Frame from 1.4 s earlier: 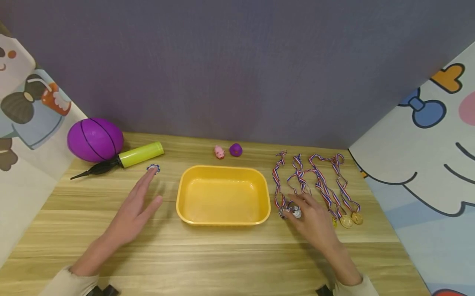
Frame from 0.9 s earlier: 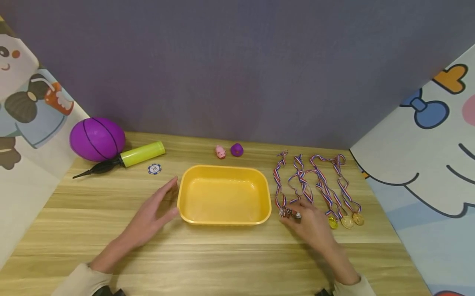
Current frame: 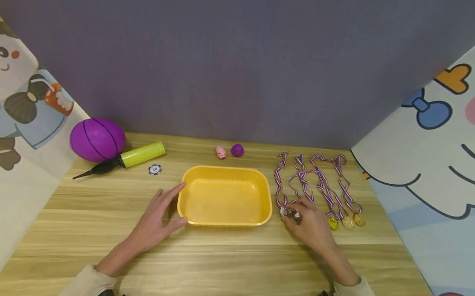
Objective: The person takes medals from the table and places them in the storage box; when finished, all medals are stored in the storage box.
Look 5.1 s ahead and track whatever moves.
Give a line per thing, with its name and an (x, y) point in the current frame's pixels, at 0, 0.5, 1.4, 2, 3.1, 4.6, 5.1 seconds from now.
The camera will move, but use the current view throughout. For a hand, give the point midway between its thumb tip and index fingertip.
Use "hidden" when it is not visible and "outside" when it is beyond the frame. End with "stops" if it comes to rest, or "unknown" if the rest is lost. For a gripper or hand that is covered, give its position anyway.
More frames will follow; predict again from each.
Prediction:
silver medal with striped ribbon: (285, 211) (290, 200) (291, 189) (287, 183) (267, 164) (200, 208) (195, 213)
right hand: (287, 214) (296, 204) (296, 192) (288, 184) (269, 162) (197, 212) (199, 210)

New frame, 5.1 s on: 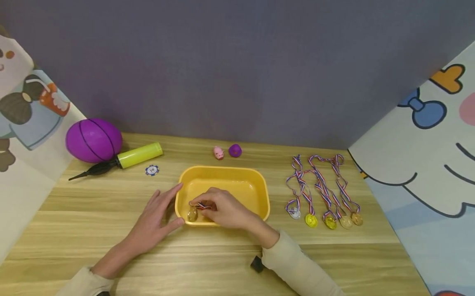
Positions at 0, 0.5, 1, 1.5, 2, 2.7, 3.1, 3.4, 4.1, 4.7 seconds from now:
right hand: (197, 211) (202, 207) (215, 204) (236, 201) (259, 204) (289, 204) (297, 205) (296, 209) (296, 214) (296, 214)

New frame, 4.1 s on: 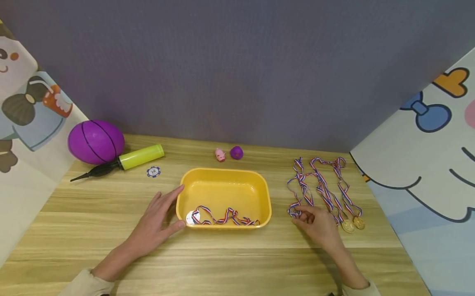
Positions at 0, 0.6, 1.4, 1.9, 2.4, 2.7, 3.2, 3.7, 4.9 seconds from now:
silver medal with striped ribbon: (295, 214) (295, 213) (292, 198) (289, 194) (287, 195) (291, 193) (287, 190) (297, 173) (232, 178)
right hand: (297, 217) (297, 217) (295, 202) (293, 198) (289, 197) (292, 195) (288, 191) (299, 173) (233, 179)

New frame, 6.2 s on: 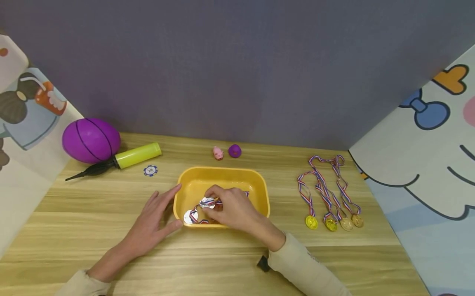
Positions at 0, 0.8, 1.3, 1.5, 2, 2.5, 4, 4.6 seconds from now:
right hand: (205, 205) (205, 212) (207, 208) (211, 202) (229, 195) (262, 200) (311, 218) (305, 215)

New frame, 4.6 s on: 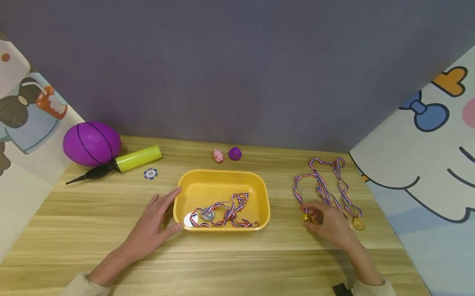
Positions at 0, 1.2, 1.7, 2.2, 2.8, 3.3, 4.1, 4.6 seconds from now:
gold medal with striped ribbon: (307, 218) (302, 210) (300, 197) (301, 185) (311, 170) (308, 161) (256, 185) (241, 198)
right hand: (306, 218) (304, 213) (305, 201) (305, 188) (318, 173) (314, 164) (258, 188) (241, 202)

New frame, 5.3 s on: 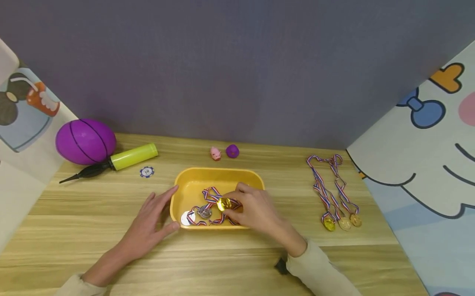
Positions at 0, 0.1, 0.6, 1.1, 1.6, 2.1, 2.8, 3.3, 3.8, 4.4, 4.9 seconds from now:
right hand: (225, 208) (222, 209) (223, 208) (235, 202) (262, 203) (279, 205) (307, 210) (323, 218) (333, 225) (330, 226) (327, 227)

